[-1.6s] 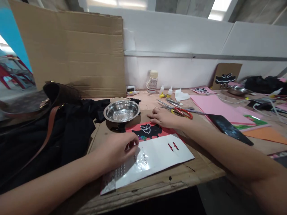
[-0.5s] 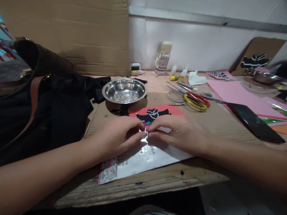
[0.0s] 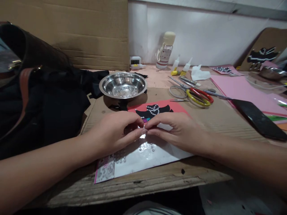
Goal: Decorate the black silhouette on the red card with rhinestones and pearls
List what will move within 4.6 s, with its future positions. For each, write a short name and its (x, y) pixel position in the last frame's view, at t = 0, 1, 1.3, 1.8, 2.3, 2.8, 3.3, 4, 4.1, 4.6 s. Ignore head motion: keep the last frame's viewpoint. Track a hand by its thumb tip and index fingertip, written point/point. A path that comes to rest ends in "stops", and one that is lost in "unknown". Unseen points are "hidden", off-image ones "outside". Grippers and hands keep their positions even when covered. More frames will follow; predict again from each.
left hand: (143, 129)/(140, 130) (141, 134)/(141, 134) (141, 133)/(142, 134) (141, 133)/(142, 133) (141, 134)/(141, 133) (140, 131)/(141, 132) (105, 76)/(106, 73) (124, 99)/(127, 96) (126, 100)/(129, 97) (122, 101)/(125, 102)
right hand: (147, 130)/(143, 131) (152, 139)/(151, 141) (152, 136)/(152, 142) (155, 139)/(153, 144) (158, 139)/(156, 148) (157, 143)/(156, 149) (156, 143)/(155, 145) (154, 146)/(156, 145) (154, 146)/(156, 145) (153, 142)/(154, 143)

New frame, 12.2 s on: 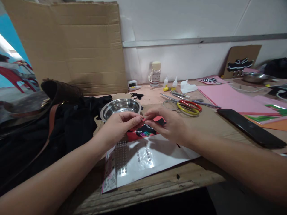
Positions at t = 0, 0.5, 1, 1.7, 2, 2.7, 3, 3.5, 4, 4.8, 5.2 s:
left hand: (146, 118)/(143, 121) (146, 124)/(147, 122) (145, 123)/(146, 123) (141, 124)/(143, 126) (142, 123)/(144, 125) (141, 126)/(140, 130) (141, 123)/(142, 127) (141, 124)/(141, 128) (131, 112)/(134, 114) (122, 112)/(123, 112) (118, 112)/(123, 113)
right hand: (146, 122)/(144, 118) (148, 122)/(145, 123) (148, 123)/(144, 124) (146, 124)/(143, 124) (146, 124)/(143, 122) (144, 127)/(142, 125) (146, 126)/(143, 125) (146, 125)/(143, 124) (149, 121)/(146, 119) (147, 124)/(145, 123) (147, 124)/(145, 123)

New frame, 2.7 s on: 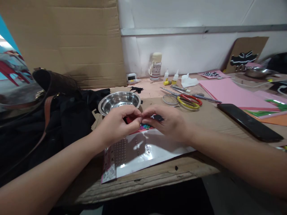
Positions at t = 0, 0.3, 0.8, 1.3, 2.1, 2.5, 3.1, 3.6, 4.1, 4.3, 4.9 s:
small rhinestone piece: (142, 116) (142, 116) (142, 115) (147, 112) (145, 115) (145, 116) (144, 115) (142, 115) (143, 114) (142, 113) hidden
left hand: (140, 119)/(140, 124) (140, 116)/(142, 120) (141, 117)/(141, 121) (131, 105)/(133, 107) (121, 105)/(122, 105) (117, 105)/(122, 106) (142, 116)/(141, 115) (142, 116)/(143, 120) (142, 116)/(143, 119) (141, 114)/(143, 117) (121, 100)/(122, 105)
right hand: (144, 120)/(141, 118) (145, 119)/(143, 118) (146, 118)/(142, 118) (149, 114)/(146, 113) (147, 117)/(144, 116) (147, 117)/(144, 116) (147, 116)/(144, 115) (146, 118)/(140, 115) (146, 117)/(143, 117) (145, 117)/(141, 114) (146, 116)/(142, 116)

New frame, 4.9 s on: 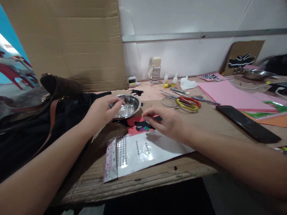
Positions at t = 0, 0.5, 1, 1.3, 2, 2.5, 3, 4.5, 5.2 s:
left hand: (122, 103)/(123, 107) (125, 106)/(119, 111) (123, 105)/(123, 106) (133, 108)/(133, 107) (144, 121)/(144, 123) (145, 120)/(144, 120) (147, 121)/(145, 121) (147, 119)/(145, 122) (146, 122)/(145, 125)
right hand: (146, 118)/(142, 118) (146, 119)/(142, 119) (146, 119)/(142, 120) (144, 118)/(142, 118) (142, 122)/(147, 119) (144, 121)/(146, 117) (145, 118)/(144, 119) (144, 118)/(143, 121) (146, 119)/(145, 123)

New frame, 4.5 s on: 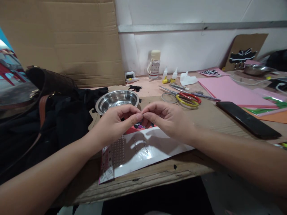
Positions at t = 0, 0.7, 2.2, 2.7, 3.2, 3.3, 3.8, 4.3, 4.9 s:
left hand: (146, 116)/(143, 119) (145, 119)/(143, 122) (142, 118)/(142, 120) (143, 120)/(142, 122) (141, 118)/(141, 121) (142, 119)/(141, 121) (143, 121)/(141, 124) (142, 120)/(141, 124) (139, 116)/(137, 118)
right hand: (142, 115)/(141, 118) (144, 116)/(144, 121) (143, 118)/(142, 120) (145, 120)/(142, 123) (147, 119)/(141, 122) (145, 118)/(141, 121) (147, 122)/(142, 125) (147, 117)/(142, 124) (139, 118)/(139, 121)

